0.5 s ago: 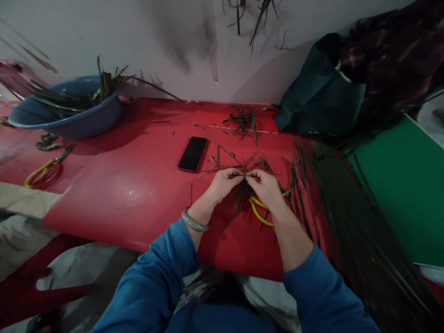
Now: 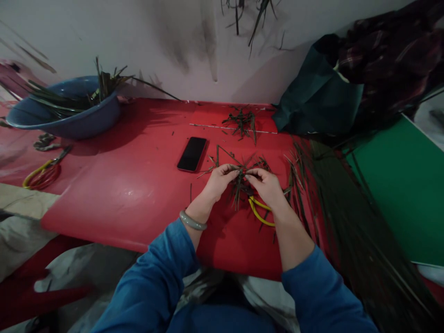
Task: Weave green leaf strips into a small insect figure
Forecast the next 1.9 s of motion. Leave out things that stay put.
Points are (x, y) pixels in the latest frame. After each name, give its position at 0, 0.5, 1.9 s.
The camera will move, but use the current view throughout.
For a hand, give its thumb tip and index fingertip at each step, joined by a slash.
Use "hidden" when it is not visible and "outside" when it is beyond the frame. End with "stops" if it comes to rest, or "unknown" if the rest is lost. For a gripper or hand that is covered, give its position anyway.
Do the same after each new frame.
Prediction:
left hand: (240, 172)/(239, 170) (245, 177)/(245, 176) (204, 152)/(197, 140)
right hand: (247, 176)/(245, 175) (254, 169)/(253, 166) (250, 172)/(247, 171)

